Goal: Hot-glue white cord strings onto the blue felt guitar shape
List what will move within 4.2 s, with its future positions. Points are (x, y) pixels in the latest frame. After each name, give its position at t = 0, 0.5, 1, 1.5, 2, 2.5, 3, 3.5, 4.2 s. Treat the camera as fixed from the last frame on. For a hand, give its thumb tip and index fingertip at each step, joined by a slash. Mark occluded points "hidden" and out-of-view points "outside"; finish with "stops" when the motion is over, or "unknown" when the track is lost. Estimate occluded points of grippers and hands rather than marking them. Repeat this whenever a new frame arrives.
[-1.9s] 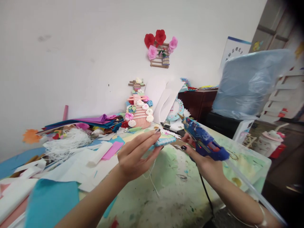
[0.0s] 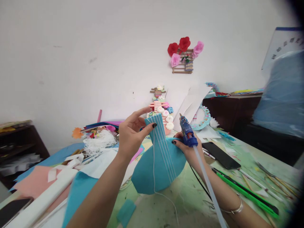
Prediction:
blue felt guitar shape with white cord strings: (159, 161) (161, 160) (163, 159) (163, 160) (163, 160) (163, 159) (164, 160) (172, 137) (157, 161)
blue hot glue gun: (188, 132) (190, 132) (191, 132) (192, 133) (192, 133) (193, 134) (193, 133) (207, 131) (194, 170)
left hand: (155, 124)/(151, 109) (159, 124)/(155, 109) (161, 127)/(158, 118) (161, 129)/(157, 119) (159, 122)/(155, 120) (159, 125)/(156, 122) (161, 128)/(158, 123) (166, 142)/(170, 139) (164, 185)/(168, 186)
right hand: (174, 140)/(180, 136) (175, 141)/(181, 137) (177, 140)/(183, 137) (177, 141)/(183, 137) (177, 140)/(182, 138) (178, 141)/(184, 138) (178, 141)/(183, 138) (190, 134)/(191, 132) (188, 177)/(193, 182)

